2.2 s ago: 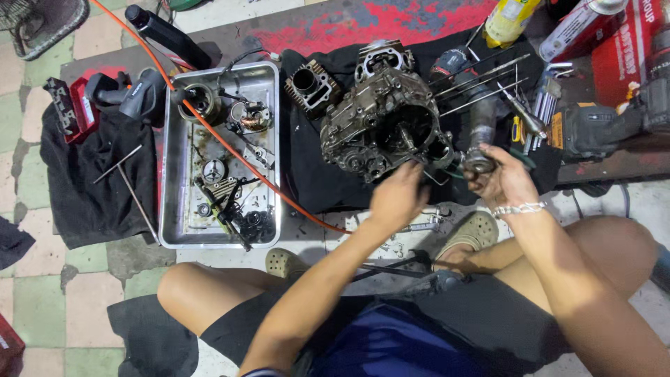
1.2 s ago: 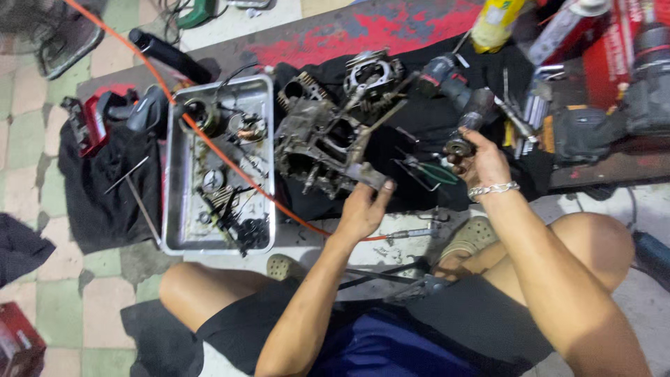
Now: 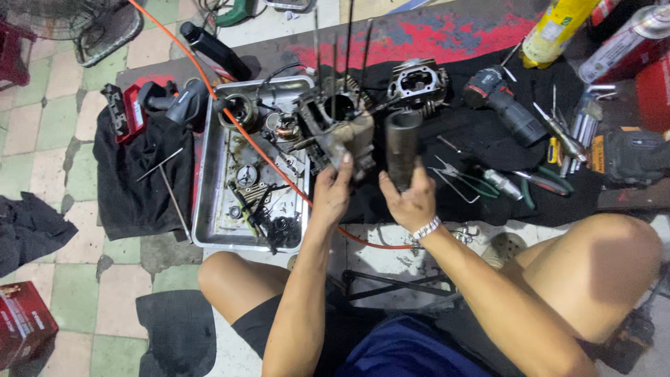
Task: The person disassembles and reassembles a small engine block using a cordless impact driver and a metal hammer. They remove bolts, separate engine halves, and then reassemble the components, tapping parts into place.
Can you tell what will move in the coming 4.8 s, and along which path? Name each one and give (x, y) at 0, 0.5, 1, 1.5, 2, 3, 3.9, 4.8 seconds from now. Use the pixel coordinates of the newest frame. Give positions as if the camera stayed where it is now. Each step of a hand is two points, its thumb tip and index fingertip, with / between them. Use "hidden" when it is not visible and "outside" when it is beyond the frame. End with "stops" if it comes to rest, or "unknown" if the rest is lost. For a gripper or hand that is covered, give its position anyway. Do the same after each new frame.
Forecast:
engine crankcase with long studs: (337, 131) (339, 128) (337, 124) (348, 119) (343, 121) (361, 151) (395, 155) (404, 160)
cylindrical steel hammer tool: (402, 150) (394, 146) (383, 197) (394, 159) (392, 187) (437, 206) (497, 225) (510, 179)
left hand: (348, 156)/(357, 170) (351, 152)/(357, 174) (349, 148)/(362, 158) (350, 141)/(354, 164) (350, 139)/(362, 154) (419, 210)/(413, 209) (459, 214)/(448, 219) (420, 180)/(423, 203)
right hand: (381, 172)/(397, 163) (377, 170)/(400, 156) (370, 212)/(376, 211) (391, 174)/(384, 185) (388, 188)/(384, 202) (435, 218)/(424, 223) (499, 256)/(488, 239) (512, 181)/(536, 181)

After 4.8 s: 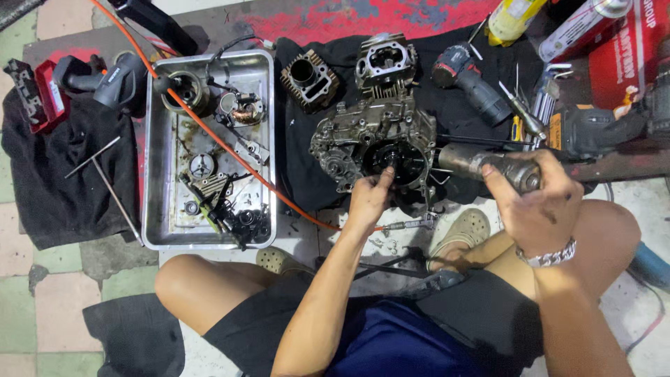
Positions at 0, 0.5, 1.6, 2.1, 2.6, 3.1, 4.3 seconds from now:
engine crankcase with long studs: (374, 148) (384, 169) (386, 154) (384, 152) (382, 147) (388, 145) (398, 151)
cylindrical steel hammer tool: (485, 168) (487, 160) (499, 173) (479, 152) (462, 134) (462, 130) (464, 87)
left hand: (392, 169)/(394, 191) (395, 212)/(391, 233) (369, 180)/(364, 197) (357, 173)/(348, 190) (409, 220)/(392, 215) (368, 184)/(382, 205) (372, 180)/(385, 206)
right hand: (488, 169)/(509, 168) (481, 168)/(505, 158) (496, 180)/(523, 178) (516, 158)/(508, 155) (498, 141)/(495, 143) (498, 134)/(502, 145) (436, 92)/(464, 77)

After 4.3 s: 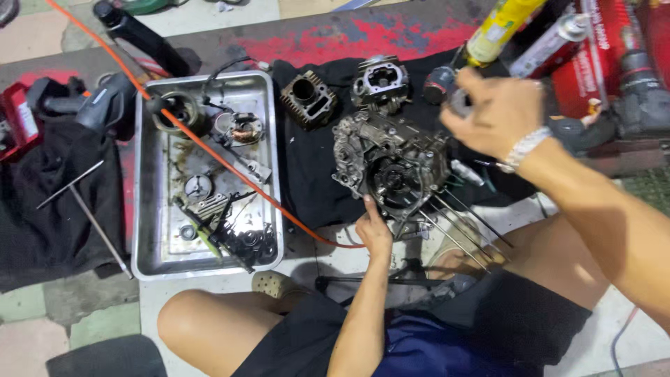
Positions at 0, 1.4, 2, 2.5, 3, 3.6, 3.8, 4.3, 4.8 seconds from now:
engine crankcase with long studs: (389, 165) (389, 163) (394, 168) (380, 168) (374, 192) (372, 207) (368, 219) (344, 232) (352, 214)
cylindrical steel hammer tool: (462, 103) (448, 114) (449, 119) (464, 115) (447, 133) (441, 132) stops
left hand: (367, 194)/(378, 219) (368, 197)/(380, 218) (369, 197)/(381, 222) (356, 201)/(369, 229) (355, 218)/(365, 236) (339, 145)/(321, 167) (352, 156)/(340, 170) (325, 169)/(310, 183) (312, 165)/(304, 181)
right hand: (440, 106)/(465, 94) (432, 116)/(449, 102) (435, 117)/(450, 102) (483, 110)/(478, 117) (456, 168)/(464, 176) (417, 220)/(408, 240) (421, 241)/(412, 249) (397, 253)/(392, 264) (391, 233)/(406, 241)

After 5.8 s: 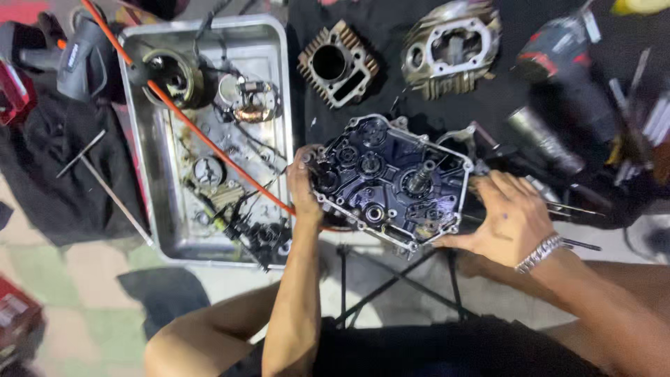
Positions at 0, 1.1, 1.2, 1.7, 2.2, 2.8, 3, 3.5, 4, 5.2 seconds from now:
engine crankcase with long studs: (385, 183) (382, 173) (382, 178) (370, 218) (379, 180) (390, 158) (386, 170) (389, 172) (396, 138) (399, 132)
left hand: (300, 162)/(318, 153) (288, 145)/(299, 132) (283, 143)/(297, 131) (271, 149)/(294, 147) (289, 134)/(305, 133) (300, 165)/(325, 169) (299, 179)/(325, 163) (299, 178)/(326, 163) (299, 153)/(330, 152) (333, 206)/(335, 192)
right hand: (441, 246)/(483, 181) (439, 238)/(484, 164) (440, 242)/(481, 170) (452, 233)/(515, 214) (445, 175)/(503, 183) (475, 226)/(516, 196) (443, 225)/(473, 187) (447, 206)/(449, 193) (463, 153)/(474, 154) (456, 175)/(483, 158)

